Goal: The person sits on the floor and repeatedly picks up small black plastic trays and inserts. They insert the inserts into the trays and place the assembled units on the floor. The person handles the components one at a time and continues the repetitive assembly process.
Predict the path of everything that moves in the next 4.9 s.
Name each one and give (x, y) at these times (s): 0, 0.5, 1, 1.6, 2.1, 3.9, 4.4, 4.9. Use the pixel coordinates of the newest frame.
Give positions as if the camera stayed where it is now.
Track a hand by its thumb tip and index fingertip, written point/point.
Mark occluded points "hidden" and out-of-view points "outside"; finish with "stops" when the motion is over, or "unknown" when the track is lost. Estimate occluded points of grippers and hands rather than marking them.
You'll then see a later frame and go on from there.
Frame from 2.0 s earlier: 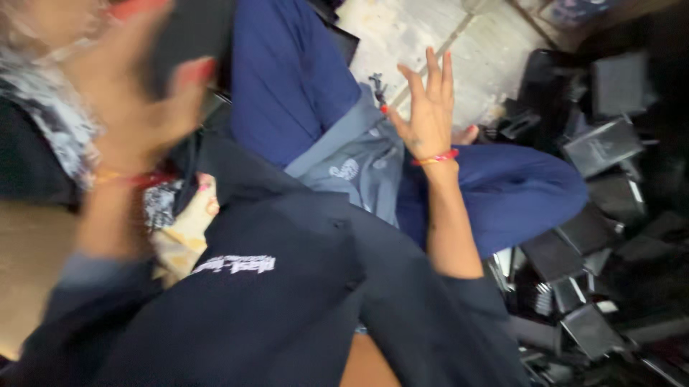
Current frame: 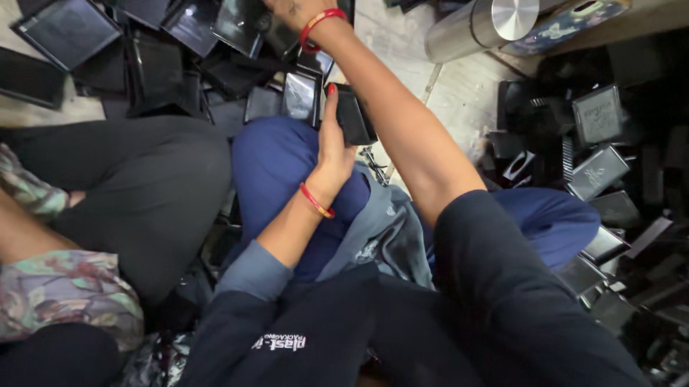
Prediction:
black plastic tray: (353, 114) (351, 112) (394, 112) (374, 133) (399, 134) hidden hidden hidden
black ribbed plastic insert: hidden (307, 25) (381, 104) (407, 141) (409, 133) hidden (429, 161) (429, 161)
black plastic tray: hidden hidden hidden hidden hidden (332, 89) (368, 120) (375, 159)
black ribbed plastic insert: hidden hidden hidden hidden hidden hidden (412, 84) (390, 154)
left hand: (332, 92)/(349, 92) (329, 92)/(348, 86) (376, 120)/(377, 97) (357, 116)/(362, 99) (407, 148)/(396, 114) (296, 68)/(330, 59) (350, 87)/(363, 77) (364, 134)/(373, 116)

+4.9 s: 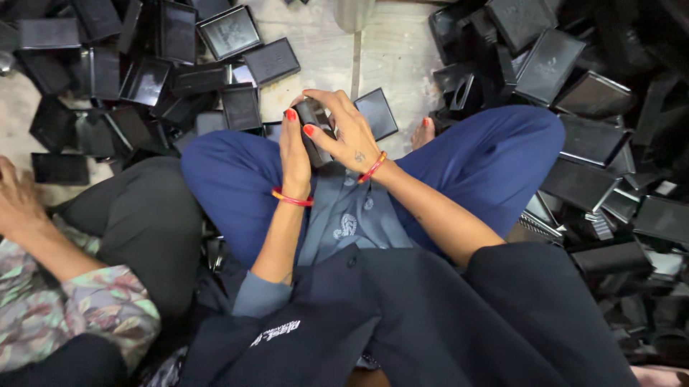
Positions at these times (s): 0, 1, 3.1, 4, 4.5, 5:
black plastic tray: (308, 134) (357, 120) hidden hidden hidden hidden
black ribbed plastic insert: (320, 125) (360, 115) hidden hidden hidden hidden
black ribbed plastic insert: hidden hidden hidden (327, 116) (294, 98) (302, 102)
left hand: (292, 116)/(304, 99) (371, 131)/(364, 117) (136, 296)/(83, 302) (321, 126)/(310, 115) (273, 81)/(289, 71) (279, 87)/(295, 80)
right hand: (310, 130)/(312, 93) (353, 90)/(359, 87) (364, 73)/(362, 64) (342, 84)/(337, 72) (305, 35)/(301, 32) unknown

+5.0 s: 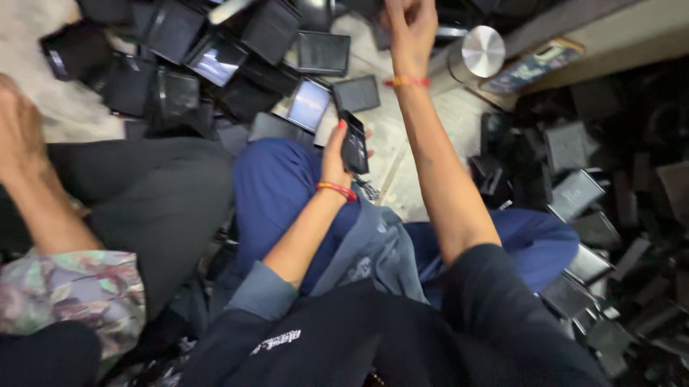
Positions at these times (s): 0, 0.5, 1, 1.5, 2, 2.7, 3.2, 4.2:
black ribbed plastic insert: (354, 143) (388, 182) (377, 179) (412, 191) (407, 167) (393, 171) stops
black plastic tray: hidden (398, 181) (401, 184) (420, 194) hidden hidden hidden hidden
black plastic tray: (356, 94) (356, 94) (356, 94) (356, 94) (356, 94) (348, 89) (353, 97) (363, 166)
black ribbed plastic insert: hidden hidden hidden hidden hidden hidden (395, 50) (400, 169)
left hand: (341, 122)/(354, 120) (396, 186)/(394, 157) (378, 168)/(376, 143) (414, 214)/(409, 180) (393, 164)/(390, 143) (371, 102)/(370, 74) (342, 75)/(352, 80) (351, 159)/(356, 145)

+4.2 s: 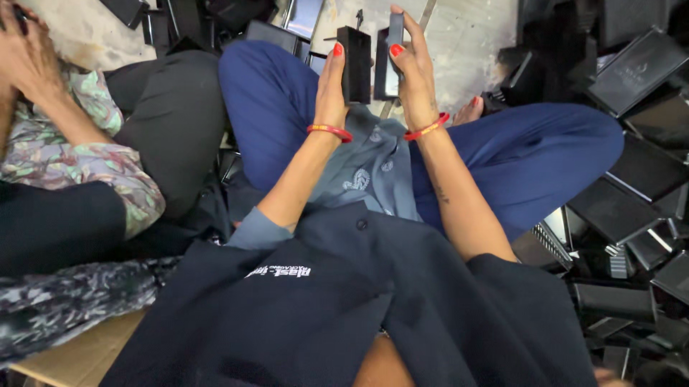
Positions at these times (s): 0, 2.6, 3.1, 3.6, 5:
black ribbed plastic insert: (390, 59) (418, 72) stops
black plastic tray: hidden (378, 14) (338, 56) (335, 57) (357, 86)
left hand: (334, 52)/(349, 44) (349, 37)/(333, 15) (302, 41)/(335, 24) (299, 36)/(340, 19) (347, 58)/(356, 37)
right hand: (397, 52)/(400, 17) outside/(403, 9) unknown

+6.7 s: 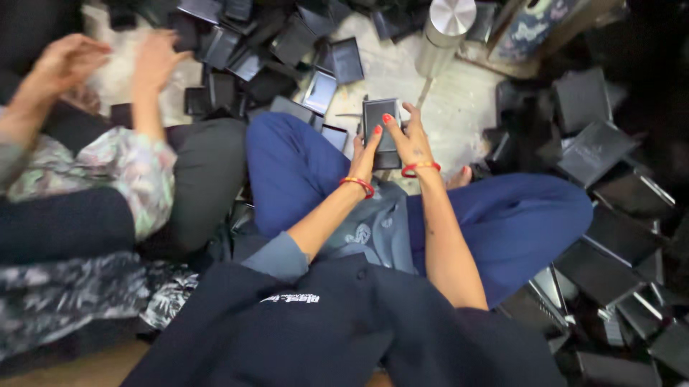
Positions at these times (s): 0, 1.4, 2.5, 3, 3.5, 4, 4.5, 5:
black plastic tray: hidden hidden (363, 79) (331, 100) (334, 93) (365, 136) (355, 137) (373, 148)
left hand: (383, 124)/(377, 124) (146, 170)/(114, 151) (368, 90)/(328, 43) (311, 84)/(327, 80) (320, 80)/(340, 77) (356, 124)/(365, 115) (340, 119)/(353, 113) (388, 157)/(377, 129)
right hand: (385, 119)/(404, 102) (374, 143)/(395, 112) (358, 76)/(360, 58) unknown

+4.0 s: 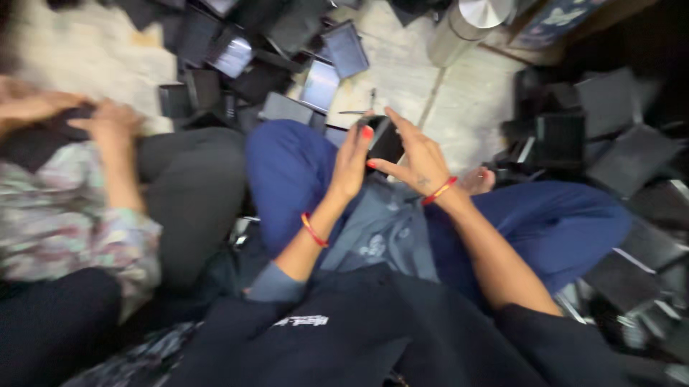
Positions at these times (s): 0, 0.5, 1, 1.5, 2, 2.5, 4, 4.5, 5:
black plastic tray: (371, 140) (361, 142) (386, 161) hidden hidden hidden hidden hidden hidden
black ribbed plastic insert: (388, 142) (392, 142) (392, 158) (408, 156) (416, 139) (416, 139) (416, 139) (416, 139) hidden
black plastic tray: hidden hidden hidden hidden hidden (333, 81) (376, 156) hidden hidden
black ribbed plastic insert: hidden hidden hidden hidden hidden hidden (394, 160) (392, 156) (415, 139)
left hand: (363, 129)/(369, 114) (345, 126)/(357, 113) (404, 171)/(388, 137) (395, 146)/(388, 123) unknown
right hand: (371, 163)/(389, 106) (396, 134)/(395, 95) (393, 138)/(392, 122) (404, 109)/(418, 123) (399, 64)/(407, 69) unknown

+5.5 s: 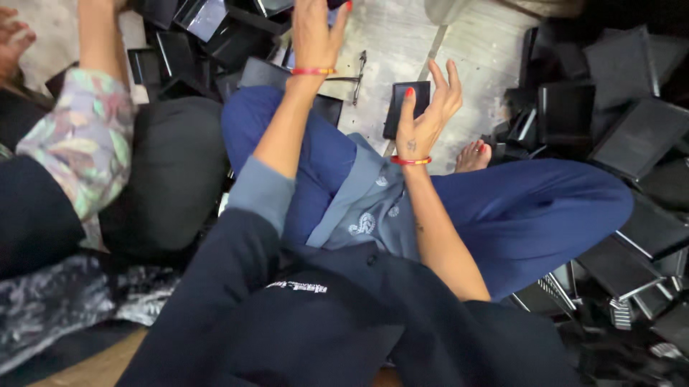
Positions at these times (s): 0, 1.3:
black ribbed plastic insert: (407, 108) (391, 97)
left hand: (350, 3)/outside (297, 16)/(336, 4)
right hand: (408, 89)/(434, 62) (372, 2)/outside

